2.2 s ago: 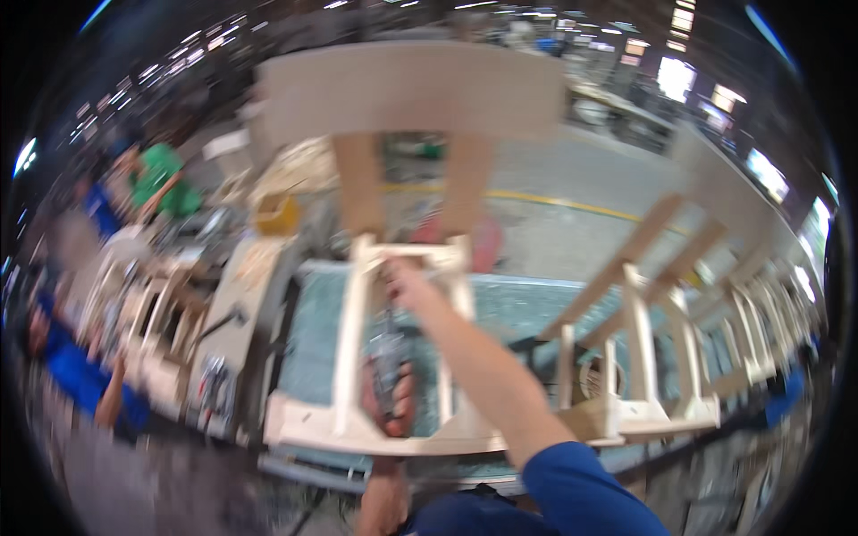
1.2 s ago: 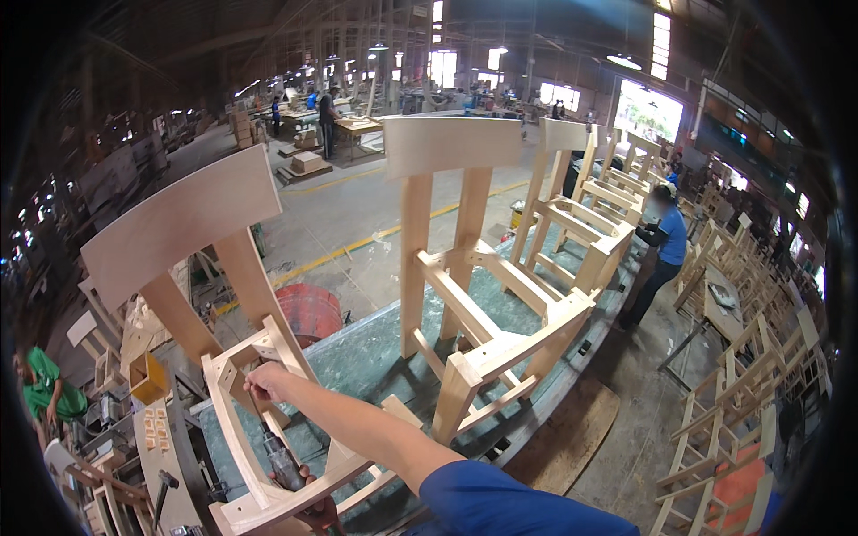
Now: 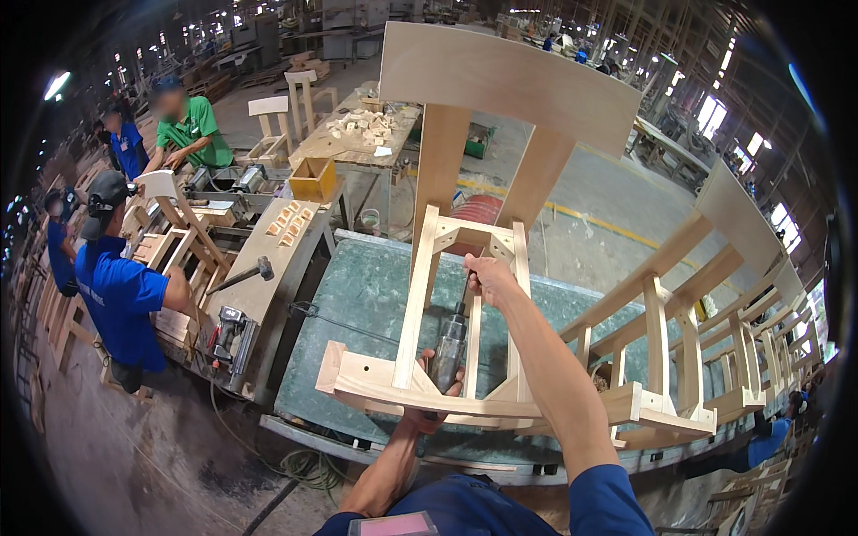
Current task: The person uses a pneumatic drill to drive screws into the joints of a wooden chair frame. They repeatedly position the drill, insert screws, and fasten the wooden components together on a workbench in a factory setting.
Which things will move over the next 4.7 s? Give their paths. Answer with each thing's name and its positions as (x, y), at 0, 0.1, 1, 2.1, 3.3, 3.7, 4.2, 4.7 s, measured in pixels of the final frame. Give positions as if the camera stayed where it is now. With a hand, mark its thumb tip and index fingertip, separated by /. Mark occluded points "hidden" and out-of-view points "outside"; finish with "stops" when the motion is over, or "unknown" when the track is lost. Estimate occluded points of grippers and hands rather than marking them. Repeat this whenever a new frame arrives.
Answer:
grey pneumatic drill with air hose: (449, 348) (445, 348) (468, 349) (468, 344) (481, 336) (481, 334) (483, 332) (492, 343)
left hand: (418, 362)/(431, 351) (421, 365)/(430, 352) (440, 352)/(454, 345) (445, 342)/(458, 334) (458, 331)/(473, 326) (459, 330)/(475, 326) (459, 330)/(475, 326) (451, 340)/(467, 338)
right hand: (465, 252)/(464, 266) (465, 251)/(464, 268) (511, 234)/(500, 241) (509, 236)/(500, 240) (512, 237)/(499, 245) (511, 238)/(498, 246) (511, 240)/(499, 245) (519, 248)/(511, 255)

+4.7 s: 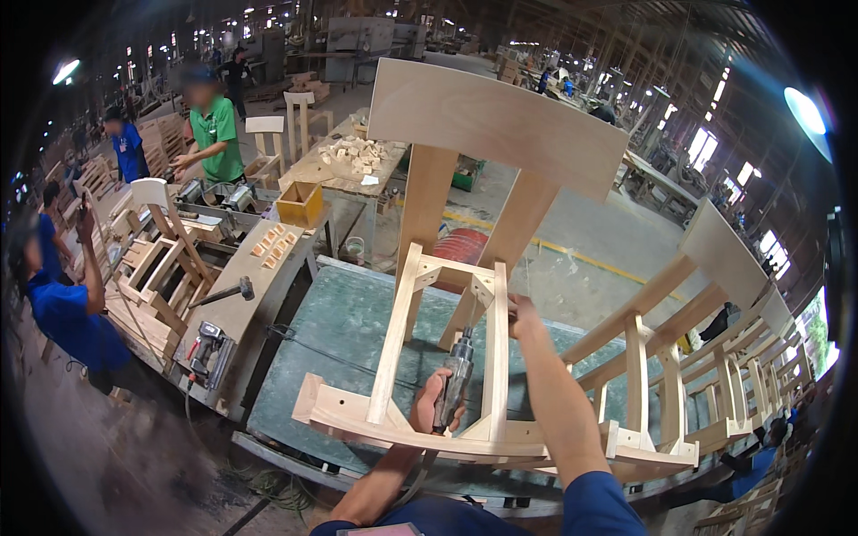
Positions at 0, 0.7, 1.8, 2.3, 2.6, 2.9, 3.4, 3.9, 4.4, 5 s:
grey pneumatic drill with air hose: (456, 379) outside outside outside outside outside outside outside outside outside
left hand: (414, 376)/(431, 374) outside outside outside outside outside outside outside outside outside
right hand: (486, 284)/(478, 291) (458, 375)/(438, 379) (497, 497)/(489, 497) (519, 475)/(505, 472) (521, 476)/(508, 468) (521, 470)/(513, 474) (520, 478)/(512, 479) (522, 481)/(516, 483) (546, 466)/(538, 467) (544, 451)/(531, 454)

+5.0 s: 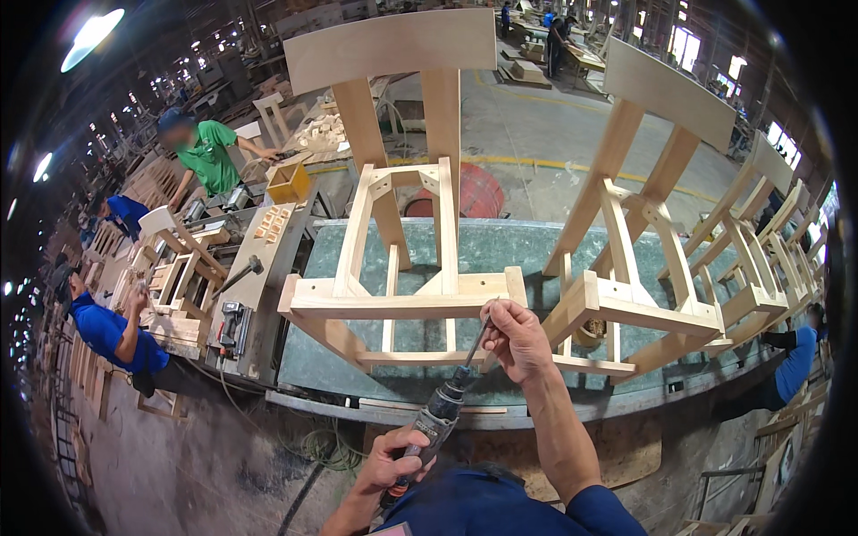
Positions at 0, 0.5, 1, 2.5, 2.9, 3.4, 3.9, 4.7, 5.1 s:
grey pneumatic drill with air hose: (429, 429) (387, 224) (442, 199) (469, 188) (466, 186) (461, 184) (459, 185) (464, 178) (459, 176)
left hand: (418, 463)/(425, 441) (371, 272)/(387, 196) (472, 224)/(483, 175) (493, 199)/(482, 182) (490, 196)/(477, 180) (482, 195)/(475, 180) (479, 193)/(474, 180) (485, 184)/(476, 171) (480, 181)/(471, 168)
right hand: (495, 301)/(485, 309) (437, 146)/(433, 159) (406, 149)/(402, 160) (447, 278)/(432, 282) (448, 258)/(428, 263) (463, 242)/(443, 250) (462, 244)/(444, 250) (465, 247)/(443, 261) (466, 248)/(444, 261)

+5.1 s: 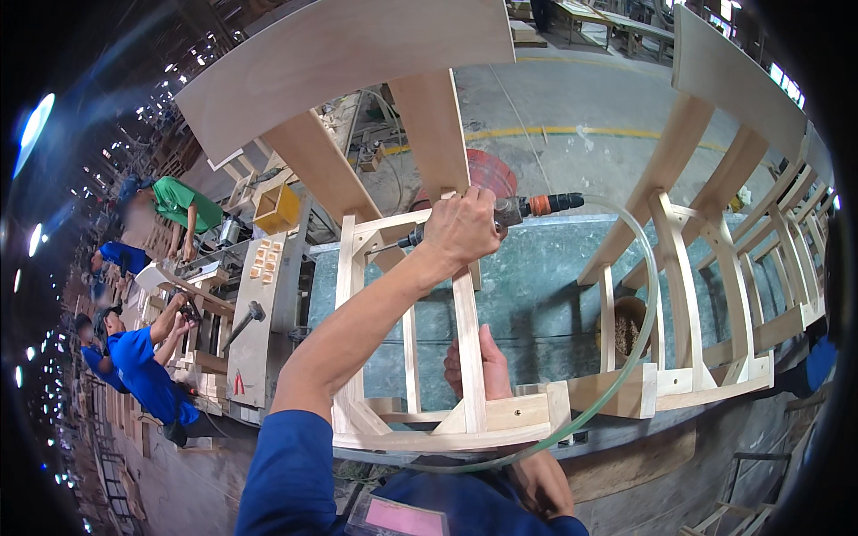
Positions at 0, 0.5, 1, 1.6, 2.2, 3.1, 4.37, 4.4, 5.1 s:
grey pneumatic drill with air hose: (469, 221) (469, 225) (370, 219) (245, 446) (245, 474) (310, 296) (435, 285) (435, 286) (439, 293)
left hand: (500, 225)/(485, 208) (496, 232)/(484, 211) (383, 194)/(389, 197) (181, 426)/(206, 401) (193, 480)/(213, 435) (265, 242)/(299, 251) (432, 232)/(440, 258) (433, 233)/(440, 259) (439, 245)/(445, 268)
right hand: (489, 322)/(461, 346) (485, 324)/(459, 345) (473, 410)/(473, 407) (461, 404)/(437, 412) (465, 412)/(446, 413) (539, 444)/(507, 423) (501, 437)/(505, 408) stops

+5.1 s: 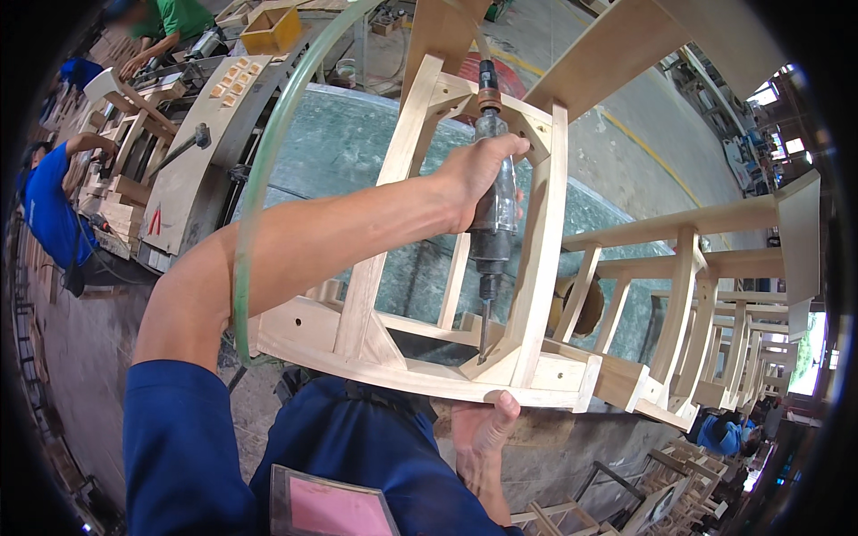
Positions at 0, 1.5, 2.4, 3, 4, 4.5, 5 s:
grey pneumatic drill with air hose: (495, 194) (240, 222) (129, 317) (259, 275) (356, 229) (395, 201) (393, 188)
left hand: (529, 143)/(514, 170) (71, 417)/(124, 113) (125, 424)/(178, 323) (245, 354)/(268, 324) (336, 289)/(348, 283) (368, 260)/(381, 246) (369, 231)/(380, 225)
right hand: (506, 394)/(502, 350) (442, 139)/(322, 198) (359, 145)/(350, 158) (528, 191)/(505, 194) (592, 217)/(573, 200) (618, 223)/(597, 226) (609, 207)/(592, 208)

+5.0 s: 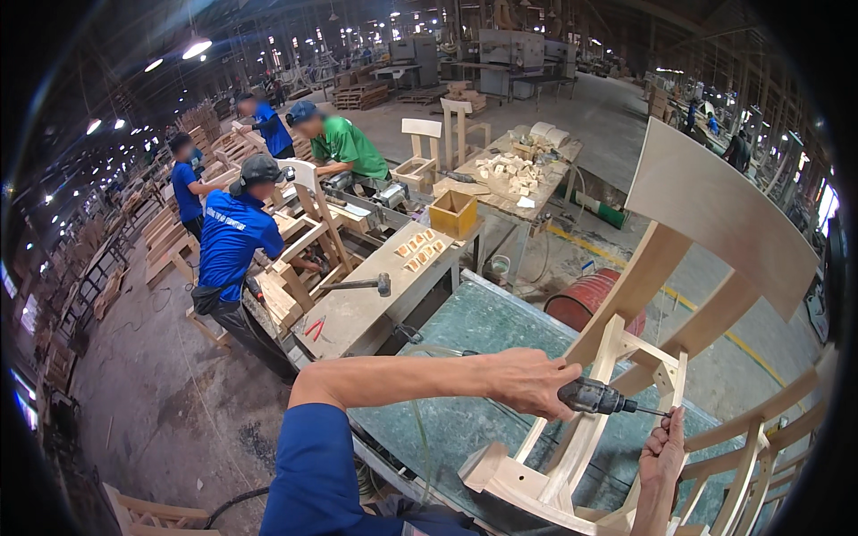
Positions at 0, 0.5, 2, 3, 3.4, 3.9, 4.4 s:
grey pneumatic drill with air hose: (572, 394) (568, 384) (610, 350) (620, 346) (623, 349) (629, 350) (600, 456)
left hand: (552, 415)/(559, 413) (542, 406)/(557, 408) (588, 370)/(590, 365) (596, 357)/(598, 359) (599, 360)/(599, 360) (604, 366)/(608, 370) (628, 439)/(634, 446)
right hand: (685, 410)/(675, 412) (670, 403)/(663, 400) (688, 371)/(666, 387) (687, 374)/(666, 385) (687, 373)/(665, 388) (701, 381)/(692, 387) (678, 409)/(644, 425)

